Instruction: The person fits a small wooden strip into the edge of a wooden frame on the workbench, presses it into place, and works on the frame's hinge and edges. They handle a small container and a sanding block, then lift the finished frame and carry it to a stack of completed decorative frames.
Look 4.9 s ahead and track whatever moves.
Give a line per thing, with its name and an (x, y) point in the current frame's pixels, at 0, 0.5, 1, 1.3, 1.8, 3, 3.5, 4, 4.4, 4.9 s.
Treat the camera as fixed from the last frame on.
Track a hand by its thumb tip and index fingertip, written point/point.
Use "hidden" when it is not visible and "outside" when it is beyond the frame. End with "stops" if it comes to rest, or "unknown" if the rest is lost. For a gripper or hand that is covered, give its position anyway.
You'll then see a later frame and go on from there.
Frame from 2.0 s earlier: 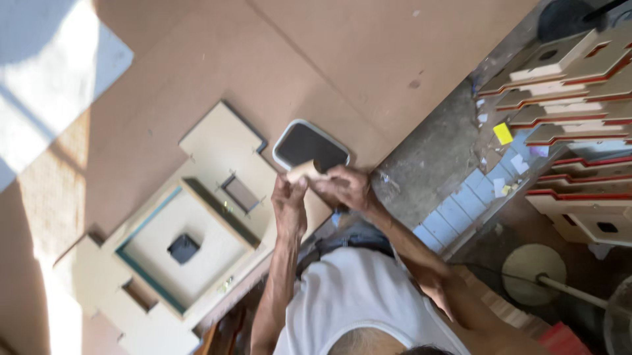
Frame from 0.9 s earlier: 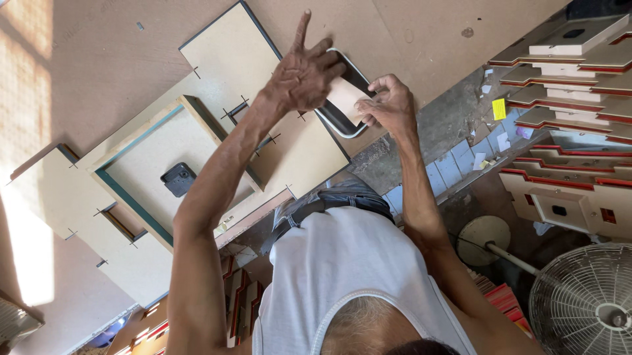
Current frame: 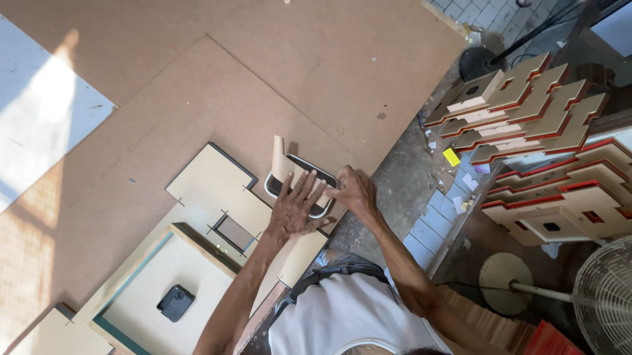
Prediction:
brown paper tape strip: (291, 173) (292, 174) (291, 172) (292, 170) (291, 170) (298, 171) (339, 200) (344, 205) (345, 200) (313, 219)
left hand: (331, 220)/(323, 181) (329, 214)/(330, 189) (328, 214)/(316, 177) (329, 215)/(315, 176) (329, 216)/(316, 176) (325, 208)/(314, 168) (326, 209)/(315, 171) (324, 215)/(312, 173) (326, 217)/(308, 167) (331, 278)/(329, 235)
right hand: (328, 192)/(341, 179) (340, 192)/(346, 184) (319, 194)/(325, 185) (318, 206)/(323, 183) (324, 185)/(324, 177) (322, 194)/(328, 196) (373, 224)/(376, 226) (379, 226)/(383, 228) (381, 220)/(385, 223) (339, 262)/(343, 252)

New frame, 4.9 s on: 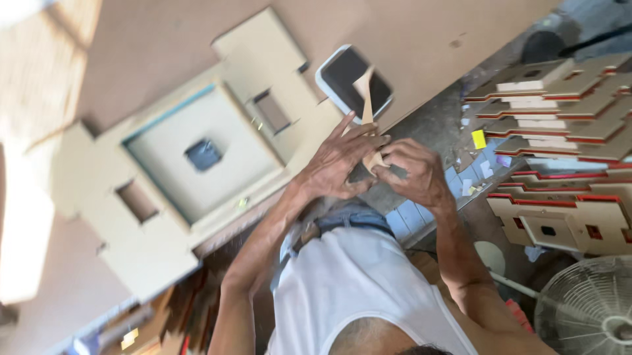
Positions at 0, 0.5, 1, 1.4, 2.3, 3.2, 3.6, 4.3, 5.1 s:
brown paper tape strip: (368, 118) (263, 212) (256, 203) (250, 202) (252, 202) (257, 195) (261, 192) (261, 185) (256, 188)
left hand: (367, 183)/(382, 139) (237, 241)/(232, 240) (215, 231)/(210, 234) (208, 227)/(201, 228) (203, 229)/(199, 230) (216, 219)/(202, 211) (218, 217)/(206, 208) (221, 210)/(203, 202) (213, 212)/(200, 205)
right hand: (378, 172)/(386, 163) (301, 189)/(306, 181) (292, 176)/(301, 169) (292, 173)/(298, 167) (290, 167)/(294, 164) (297, 161)/(300, 161) (302, 156)/(306, 155) (304, 151)/(307, 147) (303, 153)/(311, 129)

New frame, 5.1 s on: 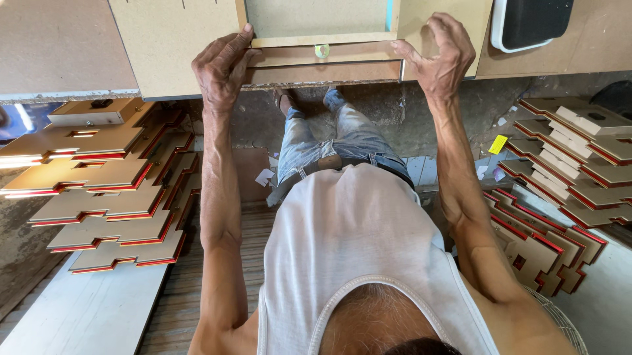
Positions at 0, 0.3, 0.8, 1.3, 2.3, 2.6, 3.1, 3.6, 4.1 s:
wooden clock frame with black movement: (318, 20) (318, 20) (318, 20) (318, 20) (318, 20) (318, 20) outside outside outside
brown paper tape strip: (322, 53) (318, 53) (322, 52) (321, 52) (322, 54) (322, 53) (321, 49) (321, 34) (325, 38)
left hand: (257, 49)/(250, 30) (260, 47)/(251, 26) (302, 52)/(296, 9) (282, 46)/(276, 15) (318, 44)/(308, 32) (286, 43)/(280, 26) (277, 36)/(281, 7) (296, 68)/(299, 42) (284, 71)/(259, 39)
right hand: (395, 47)/(426, 22) (374, 44)/(378, 28) (358, 42)/(361, 21) (361, 50)/(371, 29) (334, 31)/(333, 31) (363, 37)/(364, 29) (356, 39)/(364, 8) (317, 93)/(313, 57) (372, 90)/(382, 47)

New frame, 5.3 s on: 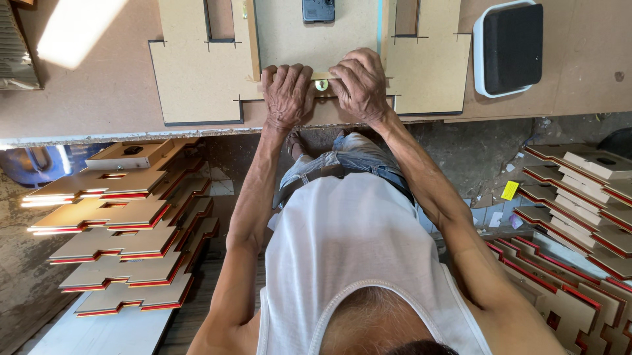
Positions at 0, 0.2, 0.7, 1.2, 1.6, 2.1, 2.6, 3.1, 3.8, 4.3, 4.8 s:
left hand: (313, 83)/(308, 68) (312, 83)/(309, 69) (310, 76)/(308, 69) (238, 65)/(261, 57) (337, 89)/(337, 72) (363, 87)/(358, 77) (351, 66)/(349, 53) (342, 77)/(347, 77) (353, 75)/(360, 70) (264, 93)/(260, 78) (257, 102)/(271, 77)
right hand: (325, 79)/(333, 71) (326, 79)/(334, 71) (324, 79)/(332, 72) (323, 75)/(329, 67) (352, 122)/(356, 108) (392, 90)/(395, 77) (397, 95)/(400, 86) (393, 94)/(394, 86) (399, 86)/(400, 79) (419, 81)/(425, 69) (434, 79)/(436, 75)

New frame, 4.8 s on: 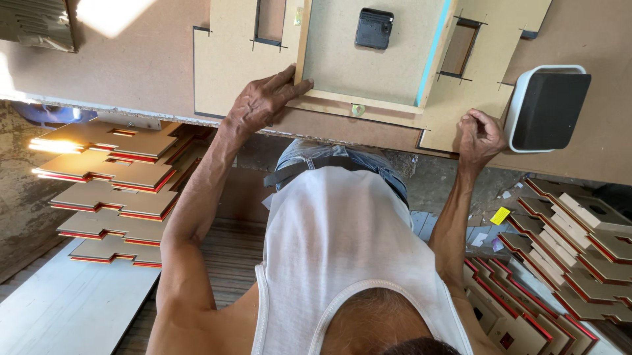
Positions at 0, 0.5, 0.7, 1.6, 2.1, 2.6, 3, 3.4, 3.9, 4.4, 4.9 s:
wooden clock frame with black movement: (373, 32) (375, 31) (382, 15) outside outside stops
brown paper tape strip: hidden hidden hidden hidden outside (268, 6) (371, 70) (468, 125) (472, 112) (575, 161) (521, 138)
left hand: (291, 102)/(311, 82) (276, 84)/(307, 85) (291, 74)/(302, 65) (370, 25)/(382, 13) outside outside (394, 52)/(400, 42) (457, 119)/(457, 105) (476, 57)/(488, 48) (480, 28)/(481, 35) (529, 152)/(521, 152)
right hand: (469, 116)/(472, 112) (469, 121)/(490, 105) (458, 114)/(494, 93) (355, 143)/(356, 116) (389, 118)/(398, 93) (401, 151)/(411, 133) (394, 141)/(427, 106) (466, 150)/(510, 120) (496, 166)/(487, 157) (575, 193)/(576, 182) (523, 183)/(532, 171)

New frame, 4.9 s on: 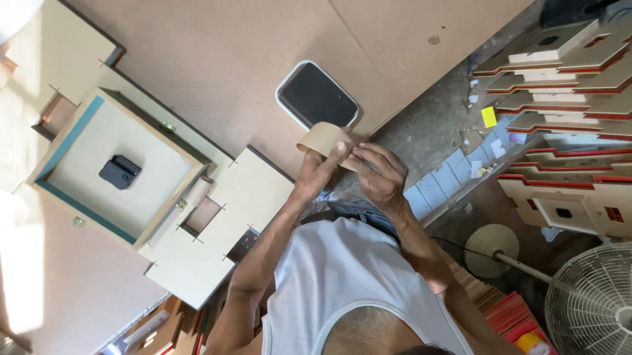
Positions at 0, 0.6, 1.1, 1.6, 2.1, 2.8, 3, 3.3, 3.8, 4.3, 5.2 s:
brown paper tape strip: (326, 139) (301, 80) (300, 86) (298, 93) (299, 90) (302, 86) (300, 87) (299, 87) (299, 85) (311, 90) (363, 123)
left hand: (342, 141)/(348, 139) (319, 89)/(322, 72) (260, 56)/(225, 48) (352, 148)/(345, 110) (350, 145)/(330, 90) (352, 149)/(329, 88) (351, 151)/(329, 86) (351, 149)/(328, 88) (350, 144)/(327, 86) (347, 139)/(326, 82) (345, 149)/(328, 79)
right hand: (363, 164)/(351, 156) (329, 113)/(329, 104) (329, 116)/(343, 94) (401, 122)/(410, 110) (377, 123)/(382, 111) (335, 115)/(346, 116) (333, 114)/(341, 115) (335, 110)/(349, 102) (333, 119)/(346, 106) (344, 121)/(355, 123) (402, 152)/(402, 147)

